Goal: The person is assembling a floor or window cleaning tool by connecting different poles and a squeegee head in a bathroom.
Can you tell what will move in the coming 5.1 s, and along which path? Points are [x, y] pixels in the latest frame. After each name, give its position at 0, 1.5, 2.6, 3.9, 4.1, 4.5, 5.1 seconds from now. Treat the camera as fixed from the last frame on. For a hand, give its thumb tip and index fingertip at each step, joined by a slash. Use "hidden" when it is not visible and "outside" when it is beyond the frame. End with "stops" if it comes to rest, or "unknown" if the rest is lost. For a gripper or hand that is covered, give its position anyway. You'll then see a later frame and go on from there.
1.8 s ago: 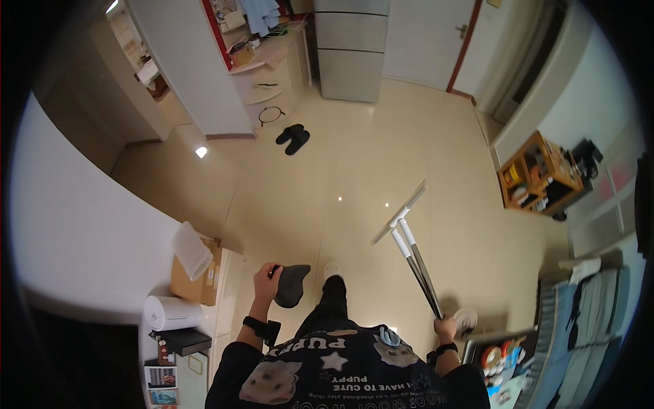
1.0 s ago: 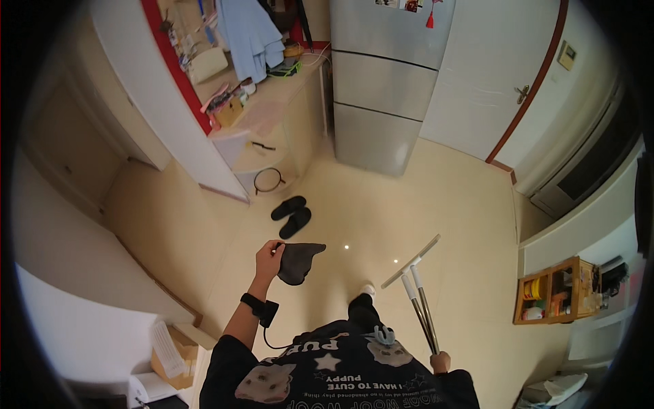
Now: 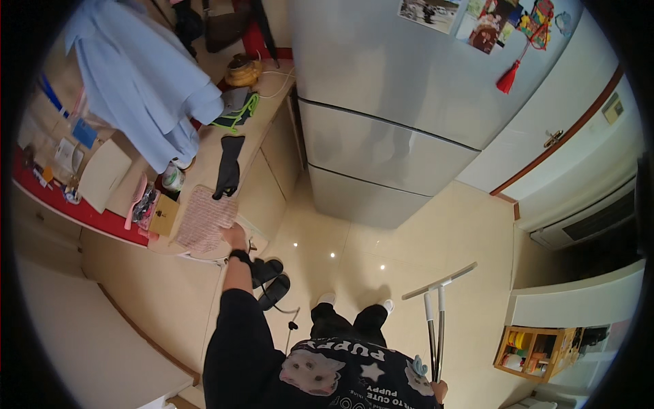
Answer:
squeegee on steel pole with white sleeve: [441, 322] [553, 270] [582, 242] [589, 235] [590, 236] [599, 248] [606, 279]
steel extension pole with white tip: [432, 339] [554, 266] [584, 244] [590, 241] [591, 242] [600, 250] [608, 280]
left hand: [243, 216]/[229, 218] [545, 264]/[545, 262] [582, 253]/[584, 253] [590, 247]/[590, 249] [592, 244]/[591, 249] [599, 259]/[599, 259] [605, 278]/[607, 278]
right hand: [430, 389]/[433, 392] [550, 257]/[549, 258] [591, 258]/[591, 259] [558, 278]/[554, 279] [558, 284]/[556, 286] [576, 288]/[575, 289] [610, 277]/[609, 278]

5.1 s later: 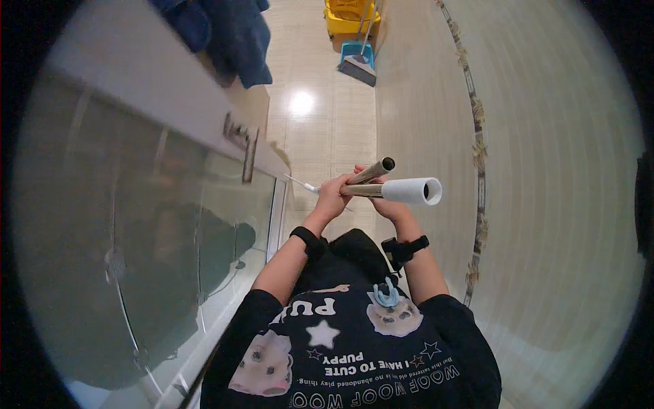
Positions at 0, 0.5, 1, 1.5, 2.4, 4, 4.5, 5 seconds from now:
squeegee on steel pole with white sleeve: [356, 190] [348, 87] [329, 14] outside outside outside stops
steel extension pole with white tip: [362, 177] [360, 67] outside outside outside outside outside outside
left hand: [352, 190]/[354, 177] [365, 92]/[364, 81] [334, 16]/[331, 8] outside outside outside stops
right hand: [358, 187]/[357, 172] [367, 71]/[365, 64] outside outside outside outside outside outside

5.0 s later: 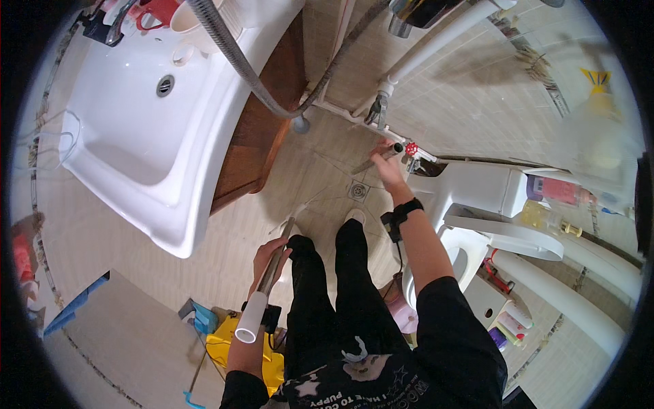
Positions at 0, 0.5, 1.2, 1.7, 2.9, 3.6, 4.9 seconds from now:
squeegee on steel pole with white sleeve: [272, 266] [262, 260] [259, 267] [265, 265] [170, 309] [198, 331] outside
steel extension pole with white tip: [378, 158] [342, 174] [348, 153] [357, 155] [497, 308] [503, 328] [507, 332]
left hand: [290, 252]/[287, 240] [273, 258]/[268, 248] [269, 263]/[265, 254] [273, 262]/[268, 253] [186, 310]/[187, 313] [206, 334]/[208, 335] unknown
right hand: [375, 148]/[376, 143] [345, 146]/[346, 162] [348, 133]/[352, 148] [351, 149]/[354, 155] [508, 314]/[506, 305] [499, 318]/[509, 306] [550, 350]/[548, 333]

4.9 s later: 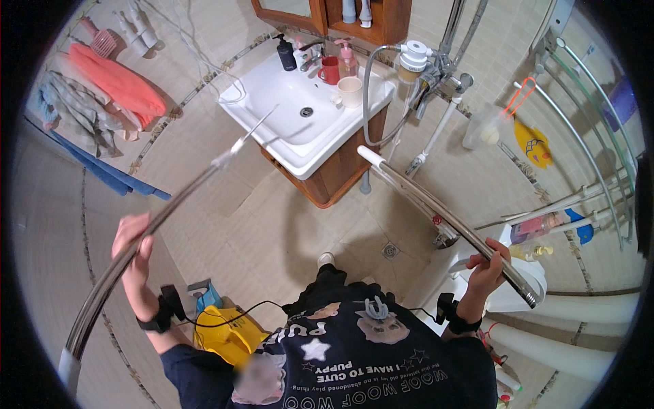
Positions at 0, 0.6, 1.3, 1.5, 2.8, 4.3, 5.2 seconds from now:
squeegee on steel pole with white sleeve: [158, 220] [245, 162] [264, 158] [263, 158] [260, 146] [260, 146] hidden
steel extension pole with white tip: [448, 218] [447, 249] [429, 229] [421, 224] [443, 219] [481, 285] outside
left hand: [152, 240]/[146, 228] [251, 163]/[252, 144] [235, 212]/[254, 213] [239, 228]/[253, 222] [339, 184]/[332, 162] [365, 115]/[362, 96] [473, 270]/[487, 261]
right hand: [496, 254]/[489, 241] [472, 291]/[470, 282] [459, 258]/[456, 250] [454, 253]/[452, 246] [460, 226]/[458, 222] [479, 286]/[483, 282] outside

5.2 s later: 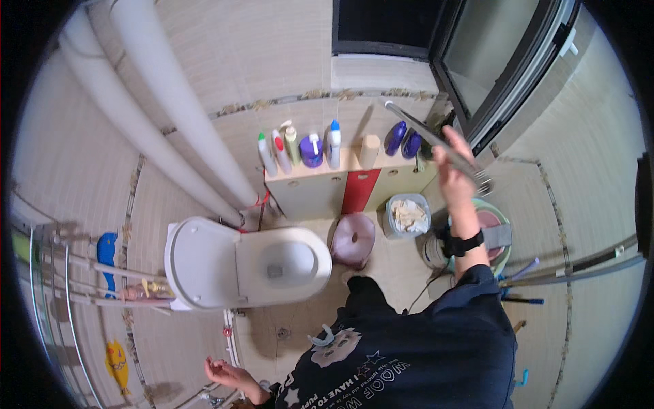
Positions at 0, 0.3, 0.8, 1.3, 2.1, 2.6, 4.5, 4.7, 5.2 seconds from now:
steel extension pole with white tip: [437, 143] [446, 98] [413, 149] [365, 194] [366, 164] [361, 173] [344, 170] hidden hidden
left hand: [221, 364]/[204, 360] [243, 338]/[225, 333] [255, 317]/[238, 308] [276, 334]/[259, 324] [296, 326]/[279, 316] [306, 332]/[290, 322] [297, 352]/[283, 345] [309, 393]/[301, 394] outside
right hand: [438, 148]/[447, 130] [435, 122]/[442, 110] [422, 161]/[423, 158] [366, 198]/[372, 199] [363, 167]/[369, 168] [356, 170]/[361, 172] [333, 208]/[329, 208] [309, 244]/[299, 245] [281, 380]/[279, 382]

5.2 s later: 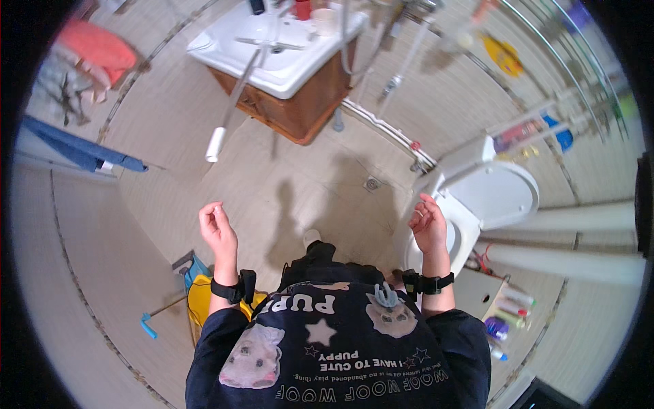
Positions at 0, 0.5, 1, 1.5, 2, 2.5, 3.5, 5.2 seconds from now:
squeegee on steel pole with white sleeve: [240, 87] [235, 86] [219, 98] [235, 99] [236, 102] [242, 106] [234, 108] [254, 104]
left hand: [217, 208]/[218, 205] [231, 144]/[228, 141] [186, 209]/[181, 214] [205, 214]/[196, 211] [209, 216]/[200, 216] [217, 224]/[209, 224] [215, 225]/[212, 229] [221, 225]/[214, 223]
right hand: [428, 203]/[422, 195] [320, 139]/[314, 137] [280, 53]/[279, 55] [287, 28]/[284, 33] [280, 28]/[277, 30] [267, 44]/[270, 51] [265, 46]/[262, 50] [277, 26]/[271, 29]

